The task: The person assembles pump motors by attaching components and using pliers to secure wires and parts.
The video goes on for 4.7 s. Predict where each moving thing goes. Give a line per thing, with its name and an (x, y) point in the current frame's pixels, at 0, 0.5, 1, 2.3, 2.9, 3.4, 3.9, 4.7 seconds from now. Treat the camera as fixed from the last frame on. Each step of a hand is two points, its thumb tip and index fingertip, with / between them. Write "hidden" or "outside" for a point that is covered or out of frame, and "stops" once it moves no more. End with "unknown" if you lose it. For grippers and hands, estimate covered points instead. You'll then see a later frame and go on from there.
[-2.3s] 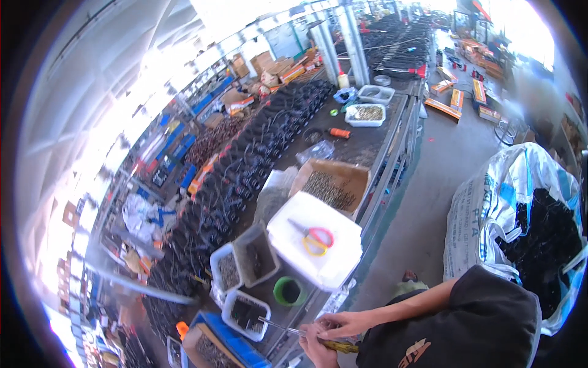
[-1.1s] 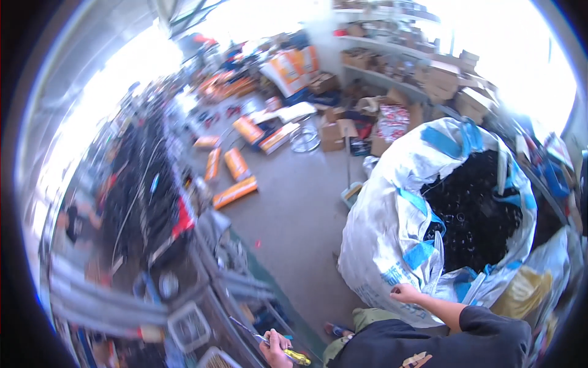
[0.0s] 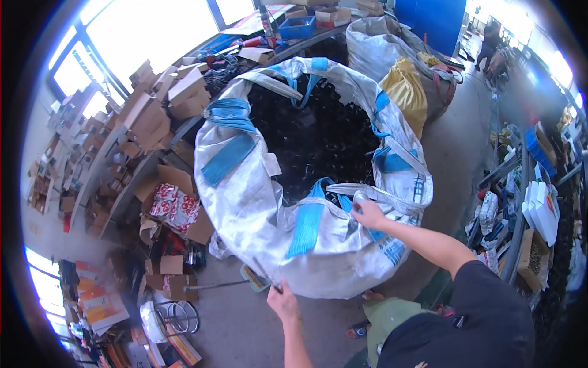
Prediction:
yellow-handled screwdriver: (274, 286) hidden hidden (246, 356) outside outside outside outside
bunch of black plastic pump parts: hidden hidden hidden (257, 275) (189, 351) (153, 359) (163, 345) outside
left hand: (284, 279)/(287, 290) (303, 282)/(294, 292) (298, 266)/(291, 276) (250, 354)/(255, 365) outside outside outside outside
right hand: (351, 213)/(354, 208) (308, 175)/(299, 173) (308, 174)/(304, 171) (254, 295)/(239, 287) (172, 343)/(176, 354) (141, 354)/(146, 364) (154, 347)/(160, 352) outside

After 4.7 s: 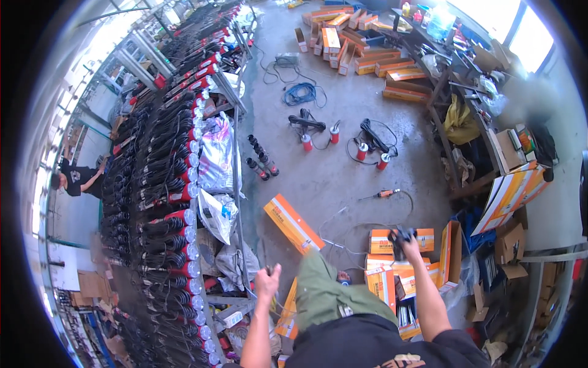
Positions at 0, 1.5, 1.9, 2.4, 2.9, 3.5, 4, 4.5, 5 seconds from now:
yellow-handled screwdriver: (269, 276) (318, 164) (318, 167) (335, 148) (341, 148) (333, 155) stops
metal pliers: hidden hidden (326, 166) (321, 151) (322, 152) (320, 163) (326, 140) (315, 143) (316, 144)
bunch of black plastic pump parts: (401, 241) (338, 165) stops
left hand: (278, 267)/(272, 278) (325, 155)/(325, 162) (321, 159)/(322, 163) (321, 147)/(324, 153) (314, 150)/(311, 153) (317, 169)/(316, 170) (310, 145)/(302, 138) stops
right hand: (398, 241)/(401, 233) (334, 158)/(336, 153) (327, 163)/(327, 164) (325, 146)/(326, 143) (335, 147)/(339, 147) (325, 157)/(328, 157) (324, 146)/(327, 144) (320, 148)/(320, 142) (319, 150)/(321, 144)

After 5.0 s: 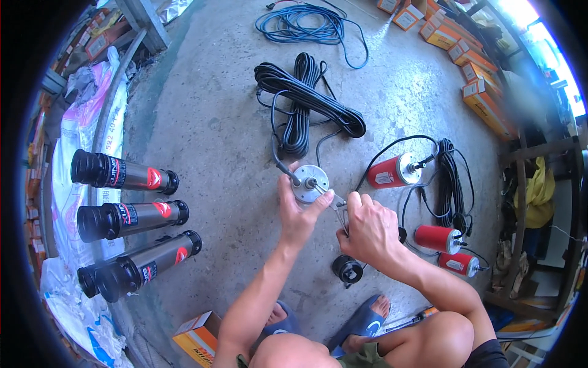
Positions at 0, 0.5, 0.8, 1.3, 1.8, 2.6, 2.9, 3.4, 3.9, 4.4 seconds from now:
metal pliers: (336, 201) (335, 199) (369, 231) (435, 220) (424, 234) (429, 217) (426, 215) (423, 205) (418, 201) (415, 201)
left hand: (328, 193)/(301, 165) (323, 192)/(295, 170) (347, 203)/(349, 216) (404, 152)/(408, 163) (399, 157)/(406, 158) (401, 171)/(393, 155) (396, 188)/(397, 150) (403, 195)/(396, 161) (400, 194)/(393, 162) (414, 186)/(394, 163)
right hand: (345, 229)/(357, 210) (354, 220)/(361, 206) (378, 253)/(390, 235) (424, 240)/(421, 230) (412, 247)/(406, 240) (419, 233)/(409, 224) (417, 234)/(419, 218) (415, 229)/(426, 217) (414, 225)/(425, 214) (414, 226)/(421, 218)

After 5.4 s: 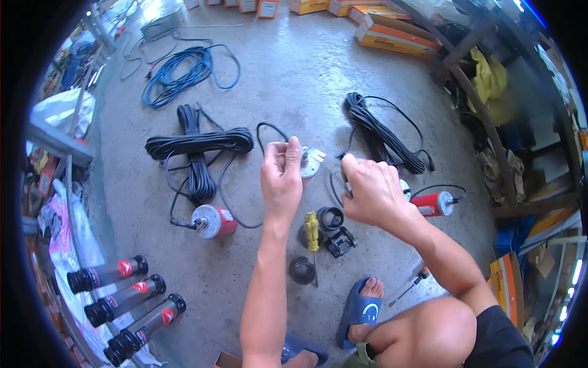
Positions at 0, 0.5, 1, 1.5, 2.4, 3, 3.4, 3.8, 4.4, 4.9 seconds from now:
metal pliers: (333, 167) (419, 226) (415, 206) (411, 202) (426, 214) (451, 230) (459, 223) (452, 232) (453, 227) (445, 226)
left hand: (295, 145)/(294, 159) (384, 202)/(382, 217) (405, 198)/(395, 217) (406, 195)/(399, 214) (408, 198)/(406, 204) (421, 210)/(423, 210) (443, 204)/(446, 199) (441, 203)/(442, 201) (442, 200)/(437, 201) (434, 215)/(436, 190)
right hand: (351, 195)/(354, 180) (416, 245)/(425, 230) (421, 217)/(422, 205) (425, 213)/(424, 204) (439, 224)/(440, 212) (447, 243)/(452, 229) (456, 238)/(462, 226) (451, 245)/(456, 235) (449, 241)/(454, 233) (440, 244)/(450, 235)

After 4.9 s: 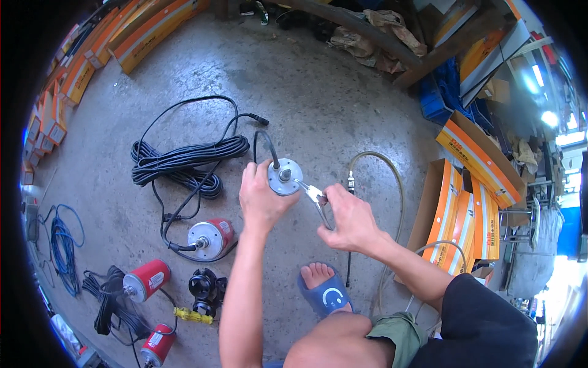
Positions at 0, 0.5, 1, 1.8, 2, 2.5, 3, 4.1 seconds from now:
metal pliers: (316, 196) (314, 196) (315, 198) (310, 202) (308, 199) (311, 193) (313, 183) (319, 240)
left hand: (294, 191)/(272, 161) (294, 195)/(267, 173) (299, 186)/(265, 174) (300, 186)/(271, 172) (300, 186)/(270, 172) (284, 183)/(272, 182) (268, 173)/(273, 182) (266, 248)/(275, 252)
right hand: (324, 223)/(330, 202) (322, 225)/(330, 202) (323, 229)/(334, 204) (309, 234)/(327, 212) (304, 235)/(323, 216) (323, 225)/(332, 208) (334, 216)/(340, 198) (323, 243)/(324, 236)

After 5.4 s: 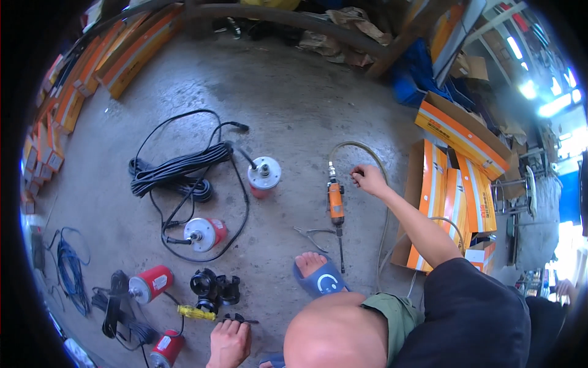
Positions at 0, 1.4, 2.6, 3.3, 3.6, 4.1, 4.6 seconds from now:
metal pliers: (312, 236) (312, 236) (312, 236) (312, 236) (312, 236) (309, 232) (321, 222)
black plastic pump bracket: (229, 290) (230, 284) (274, 215) stops
red pump motor with cable: (264, 177) (270, 172) (293, 182) (288, 196) (295, 200) (251, 257) (248, 254)
left hand: (249, 334)/(249, 328) (241, 293)/(222, 280) (282, 222)/(265, 219) (287, 224)/(260, 216) (304, 226)/(247, 206) (272, 253)/(236, 242) (277, 282)/(235, 273)
right hand: (355, 174)/(353, 174) (280, 166)/(263, 190) (286, 182)/(307, 156) (285, 203)/(296, 165) (303, 167)/(279, 182) (313, 245)/(313, 226) (319, 228)/(317, 227)

